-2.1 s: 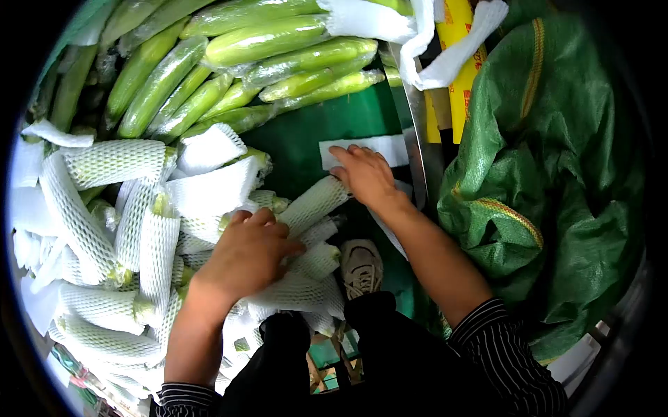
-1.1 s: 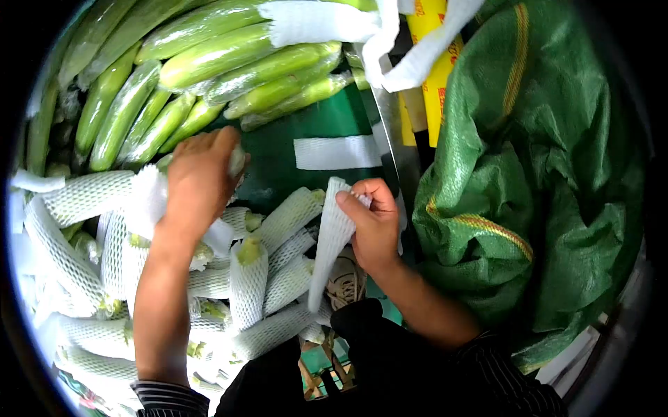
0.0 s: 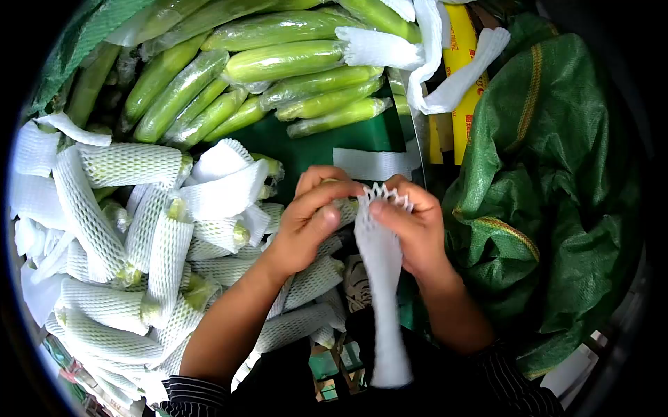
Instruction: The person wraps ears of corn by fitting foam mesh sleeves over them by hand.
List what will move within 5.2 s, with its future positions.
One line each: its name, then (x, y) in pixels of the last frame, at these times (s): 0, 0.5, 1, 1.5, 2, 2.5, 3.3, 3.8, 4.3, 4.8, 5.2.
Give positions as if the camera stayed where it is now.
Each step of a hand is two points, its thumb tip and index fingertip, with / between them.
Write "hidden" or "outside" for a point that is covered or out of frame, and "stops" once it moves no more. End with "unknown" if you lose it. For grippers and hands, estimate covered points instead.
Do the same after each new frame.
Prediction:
white foam mesh sleeve: (384, 276) (421, 289) (393, 194) (375, 216) (346, 201) (336, 199) (283, 272) stops
plastic-wrapped corn ear: (339, 208) (354, 206) (336, 186) (330, 204) (337, 192) (345, 197) (289, 270) stops
white foam mesh sleeve: hidden hidden (389, 141) (389, 141) (389, 141) (389, 141) (381, 136) (377, 207) (338, 223) (469, 225) (404, 168)
plastic-wrapped corn ear: hidden hidden (294, 151) (294, 151) (294, 151) (294, 151) (294, 151) (301, 151) (319, 185) (337, 184) (330, 197)
left hand: (355, 224)/(360, 198) (359, 228)/(377, 211) (316, 189)/(326, 175) (315, 198)/(306, 191) (295, 187)/(308, 166) (299, 190)/(306, 181) (349, 208)/(357, 178) (336, 165)/(337, 142) (354, 183)/(352, 169) (358, 196)/(363, 181) (338, 173)/(347, 179)
right hand: (373, 206)/(380, 213) (411, 206)/(406, 191) (364, 174)/(348, 165) (344, 193)/(346, 174) (340, 177)/(337, 170) (328, 191)/(335, 176) (366, 157)/(391, 137) (385, 224)/(384, 176) (352, 202)/(350, 169) (416, 184)/(400, 169) (389, 162)/(367, 155)

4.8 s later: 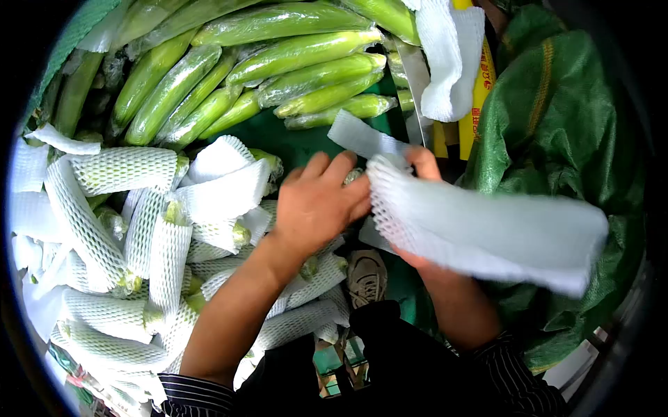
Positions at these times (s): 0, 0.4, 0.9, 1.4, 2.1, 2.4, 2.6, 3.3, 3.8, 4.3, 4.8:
white foam mesh sleeve: (480, 229) (409, 163) (316, 170) (310, 155) (269, 288) (261, 262) (246, 254) stops
plastic-wrapped corn ear: (339, 182) (331, 195) (308, 189) (305, 165) (284, 284) (267, 258) (253, 247) stops
white foam mesh sleeve: (222, 193) (222, 193) (222, 193) (222, 193) (222, 193) (218, 201) (276, 169) (329, 179) stops
white foam mesh sleeve: (219, 156) (219, 156) (219, 156) (219, 156) (219, 156) (220, 156) (312, 99) (364, 136) (323, 155) stops
white foam mesh sleeve: hidden hidden hidden hidden hidden (260, 220) (260, 220) (248, 212) (359, 257) (358, 239) (316, 209)
white foam mesh sleeve: hidden hidden hidden hidden hidden hidden hidden (237, 217) (340, 280) (334, 272) (341, 275)
left hand: (363, 195)/(367, 179) (341, 172)/(350, 177) (288, 216)/(297, 161) (305, 196)/(292, 156) (230, 338)/(222, 290) (276, 335)/(265, 282) (238, 271)/(235, 251) (221, 207)/(228, 193) (341, 252)/(308, 194) (358, 201)/(357, 163) (261, 164)/(263, 151)
right hand: (425, 185)/(408, 168) (394, 158)/(371, 151) (320, 173)/(316, 167) (311, 182)/(308, 170) (309, 212)/(330, 156) (233, 201)/(225, 169) (343, 132)/(346, 123) (362, 201)/(361, 188) (355, 218)/(346, 191) (381, 184)/(360, 152) (374, 208)/(379, 192)

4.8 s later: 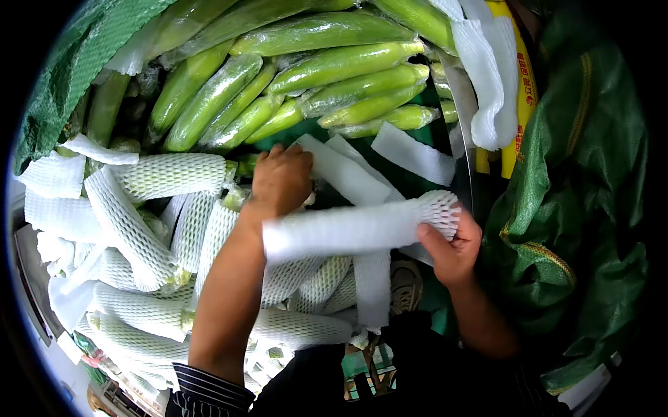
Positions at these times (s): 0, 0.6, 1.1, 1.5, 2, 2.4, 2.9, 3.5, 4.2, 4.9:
white foam mesh sleeve: (360, 226) (513, 267) (409, 242) (455, 252) (453, 261) (517, 296) (478, 283) (406, 282) (225, 315) (225, 315)
plastic-wrapped corn ear: (273, 167) (353, 197) (385, 227) (410, 258) (394, 255) (434, 284) (432, 270) (406, 281) (222, 317) (222, 317)
white foam mesh sleeve: (373, 287) (373, 287) (373, 287) (373, 287) (373, 287) (373, 287) (373, 287) (373, 287) (388, 323) (344, 288)
left hand: (305, 175)/(307, 162) (362, 218)/(376, 197) (394, 239)/(403, 220) (397, 269)/(407, 250) (394, 258)/(402, 244) (428, 291)/(443, 274) (421, 271)/(431, 263) (395, 276)/(401, 247) (392, 280)/(404, 237) (340, 117)/(323, 92)
right hand: (418, 229)/(423, 213) (464, 209)/(434, 203) (430, 229)/(431, 218) (439, 233)/(419, 223) (421, 232)/(399, 217) (474, 260)/(468, 235) (463, 245)/(442, 231) (413, 250)/(406, 240) (403, 269)/(402, 250) (419, 248)/(424, 244)

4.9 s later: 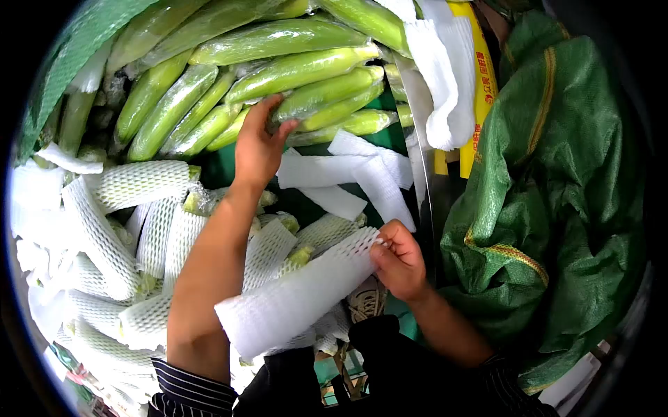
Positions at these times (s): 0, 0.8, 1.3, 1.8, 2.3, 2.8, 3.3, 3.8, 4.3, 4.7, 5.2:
white foam mesh sleeve: (301, 292) (420, 199) (346, 271) (335, 333) (341, 323) stops
plastic-wrapped corn ear: (324, 94) (351, 217) (341, 283) (333, 330) (341, 321) stops
white foam mesh sleeve: hidden hidden hidden (436, 123) (436, 123) (410, 165) (363, 311) (320, 273) (509, 293) (379, 218) (341, 213)
plastic-wrapped corn ear: hidden hidden hidden (235, 163) (235, 169) (268, 266) (315, 301) (292, 233) (339, 256) (321, 221) (341, 213)
left hand: (294, 123)/(278, 99) (356, 217)/(365, 198) (335, 241)/(358, 213) (254, 211)/(242, 188) (230, 127)/(191, 112) (282, 266)/(264, 258) (367, 338)/(382, 299) (332, 235)/(324, 222) (359, 275)/(381, 257) (307, 227)/(305, 221) (310, 252)/(297, 203)
right hand: (373, 250)/(378, 246) (404, 192)/(382, 177) (370, 210)/(361, 201) (318, 305)/(312, 288) (359, 190)/(386, 146) (424, 168)/(435, 148) (370, 358)/(391, 355) (347, 314)/(349, 263) (425, 203)/(393, 189) (369, 206)/(357, 188) (326, 216)/(328, 199)

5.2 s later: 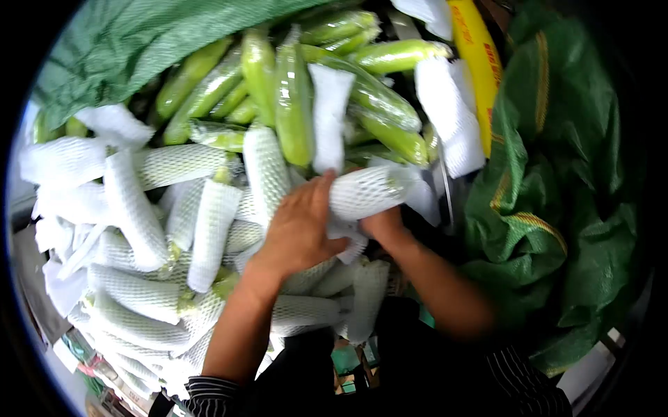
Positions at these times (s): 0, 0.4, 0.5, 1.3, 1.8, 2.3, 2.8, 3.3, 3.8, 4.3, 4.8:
white foam mesh sleeve: (367, 192) (243, 154) (257, 228) (268, 250) stops
plastic-wrapped corn ear: (367, 192) (246, 164) (255, 232) (266, 253) stops
white foam mesh sleeve: (323, 226) (323, 226) (323, 226) (311, 293) (391, 298) (365, 256) (518, 290) (479, 190) (477, 192) (367, 160) (327, 267)
plastic-wrapped corn ear: (293, 101) (293, 101) (293, 101) (293, 101) (293, 101) (297, 116) (364, 226) (388, 201) (386, 199) (355, 178) (323, 265)
left hand: (341, 224)/(329, 176) (293, 241)/(246, 173) (266, 285)/(219, 219) (356, 262)/(362, 197) (366, 258)/(364, 229) (309, 71)/(292, 52) (386, 284)/(409, 268) (410, 257)/(420, 245) (415, 245)/(439, 223) (328, 178)/(320, 179) (355, 282)/(349, 224)
right hand: (353, 197)/(355, 182) (341, 198)/(345, 166) (328, 231)/(333, 200) (349, 256)/(366, 193) (378, 262)/(373, 222) (396, 242)/(427, 239) (489, 209)/(482, 208) (465, 197)/(428, 169) (452, 189)/(410, 172) (363, 174)/(362, 161) (338, 205)/(334, 200)

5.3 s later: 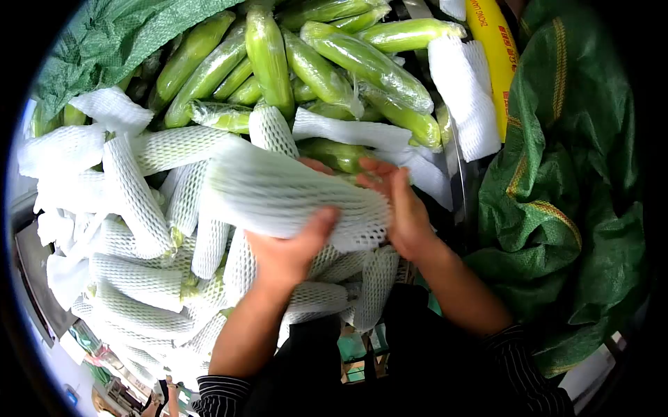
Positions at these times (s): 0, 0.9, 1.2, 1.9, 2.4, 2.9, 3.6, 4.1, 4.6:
white foam mesh sleeve: (292, 198) (241, 238) (223, 252) stops
plastic-wrapped corn ear: (287, 196) (239, 231) (222, 243) stops
white foam mesh sleeve: (351, 130) (348, 226) (415, 295) (408, 240) (516, 187) (391, 158) (195, 230) stops
plastic-wrapped corn ear: (336, 154) (336, 154) (336, 154) (337, 151) (400, 141) (395, 156) (194, 225) stops
white foam mesh sleeve: hidden hidden (457, 174) (457, 174) (457, 174) (457, 174) (434, 188) (405, 188) (405, 234)
left hand: (334, 214)/(307, 168) (308, 226)/(304, 170) (398, 214)/(377, 212) (372, 187)/(382, 168) (406, 175)/(419, 146) (346, 169)/(337, 164) (357, 188)/(357, 172) (359, 154)/(345, 138) (384, 206)/(385, 166)
right hand: (393, 171)/(367, 171) (356, 235)/(351, 152) (401, 245)/(382, 219) (439, 219)/(441, 197) (473, 136)/(444, 100) (389, 154)/(387, 142) (389, 181)/(394, 157) (405, 210)/(409, 195) (403, 213)/(401, 175)

